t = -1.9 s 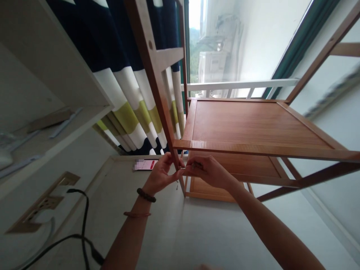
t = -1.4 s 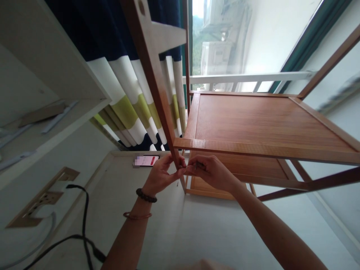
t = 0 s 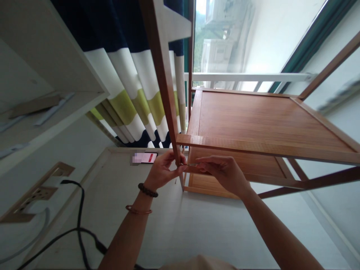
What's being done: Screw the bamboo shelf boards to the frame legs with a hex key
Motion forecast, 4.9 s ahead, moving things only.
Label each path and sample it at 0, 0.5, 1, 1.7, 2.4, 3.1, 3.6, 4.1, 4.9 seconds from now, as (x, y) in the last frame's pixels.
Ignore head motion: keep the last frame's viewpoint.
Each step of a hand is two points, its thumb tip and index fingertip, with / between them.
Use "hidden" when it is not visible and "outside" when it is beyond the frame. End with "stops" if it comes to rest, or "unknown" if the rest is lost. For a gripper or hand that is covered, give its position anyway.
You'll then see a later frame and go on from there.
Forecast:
left hand: (185, 168)/(182, 161) (185, 168)/(183, 162) (186, 169)/(183, 159) (189, 169)/(184, 161) (190, 168)/(183, 161) (191, 170)/(183, 162) (192, 168)/(184, 163) stops
right hand: (204, 166)/(197, 161) (203, 166)/(196, 162) (203, 169)/(195, 167) (202, 169)/(196, 172) (202, 168)/(195, 171) (206, 162)/(206, 172) (205, 161)/(206, 173) (208, 171)/(200, 168) (203, 166)/(202, 171)

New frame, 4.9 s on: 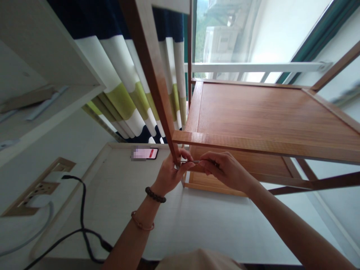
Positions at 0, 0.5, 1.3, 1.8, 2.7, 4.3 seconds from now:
metal hex key: (197, 161) (195, 162) (193, 162) (198, 180) (203, 200) (203, 200)
left hand: (192, 163)/(188, 159) (191, 165)/(185, 164) (190, 165)/(185, 158) (193, 163)/(187, 163) (186, 158)/(185, 162) (172, 167)/(184, 154)
right hand: (204, 164)/(202, 169) (201, 170)/(201, 169) (196, 168)/(197, 163) (201, 201)/(202, 202) (192, 167)/(196, 165) (185, 169)/(186, 170)

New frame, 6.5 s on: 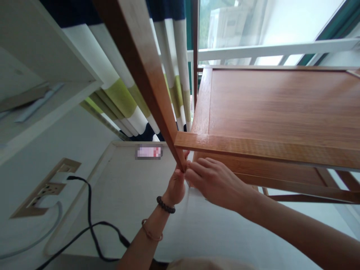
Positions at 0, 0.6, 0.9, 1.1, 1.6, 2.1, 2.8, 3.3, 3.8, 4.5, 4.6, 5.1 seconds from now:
left hand: (177, 170)/(184, 153) (175, 171)/(184, 153) (176, 172)/(187, 154) (176, 171)/(186, 154) (177, 170)/(186, 154) (186, 176)/(186, 161) (188, 170)/(187, 167) (188, 169)/(188, 167) (187, 173)/(187, 161) (184, 173)/(187, 158) stops
right hand: (193, 179)/(192, 180) (194, 173)/(190, 173) (194, 172)/(191, 173) (194, 173)/(190, 173) (194, 174)/(192, 174) (191, 175)/(190, 172) (196, 173)/(194, 169) (196, 172)/(193, 167) (194, 173)/(193, 167) (194, 173)/(189, 172) (195, 171)/(190, 172) (192, 178)/(185, 176)

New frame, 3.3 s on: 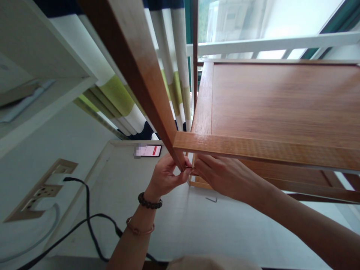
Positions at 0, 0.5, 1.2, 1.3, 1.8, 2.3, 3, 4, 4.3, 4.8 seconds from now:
left hand: (189, 169)/(189, 167) (188, 174)/(188, 161) (185, 173)/(187, 158) (185, 174)/(187, 159) (184, 172)/(187, 158) (189, 180)/(190, 171) (186, 194)/(181, 183) (175, 180)/(178, 172) (163, 177)/(165, 169) (163, 179)/(165, 170)
right hand: (197, 173)/(194, 167) (195, 174)/(194, 167) (195, 174)/(190, 172) (196, 172)/(191, 172) (194, 179)/(186, 177) (215, 212)/(218, 211) (224, 200)/(224, 196) (198, 200)/(197, 201) (174, 189)/(173, 190) (176, 174)/(174, 173)

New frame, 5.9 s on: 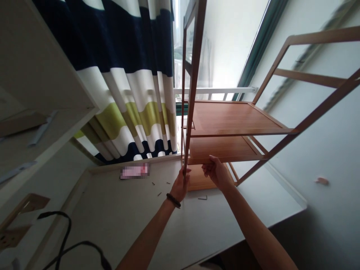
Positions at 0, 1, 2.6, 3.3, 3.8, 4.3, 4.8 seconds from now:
small dark screw: (168, 183) (168, 183) (168, 183) (168, 183) (168, 183) (176, 186) hidden
left hand: (188, 178)/(188, 169) (187, 175)/(187, 175) (186, 189)/(186, 184) (181, 200)/(181, 191) (166, 198)/(149, 191) (176, 187)/(173, 177) (174, 181)/(178, 175)

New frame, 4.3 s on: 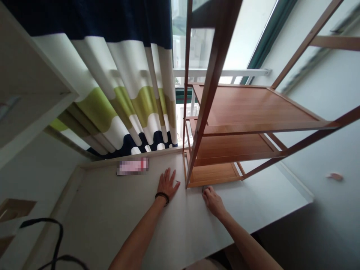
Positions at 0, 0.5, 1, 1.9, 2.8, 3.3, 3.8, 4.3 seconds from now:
metal hex key: (203, 191) (201, 191) (203, 189) (214, 190) (251, 181) (251, 175) (235, 188) (201, 193)
small dark screw: (178, 181) hidden hidden (165, 167) stops
left hand: (178, 182)/(173, 171) (175, 176)/(179, 169) (167, 171)/(168, 165) (174, 177)/(173, 173) (230, 173)/(229, 175) (224, 177)/(220, 168) (210, 182)/(210, 181) (182, 189)/(181, 191)
right hand: (205, 195)/(204, 196) (204, 196)/(203, 197) (204, 194)/(203, 194) (217, 195)/(209, 190) (249, 181)/(243, 180) (250, 176)/(247, 177) (232, 188)/(229, 189) (204, 192)/(203, 193)

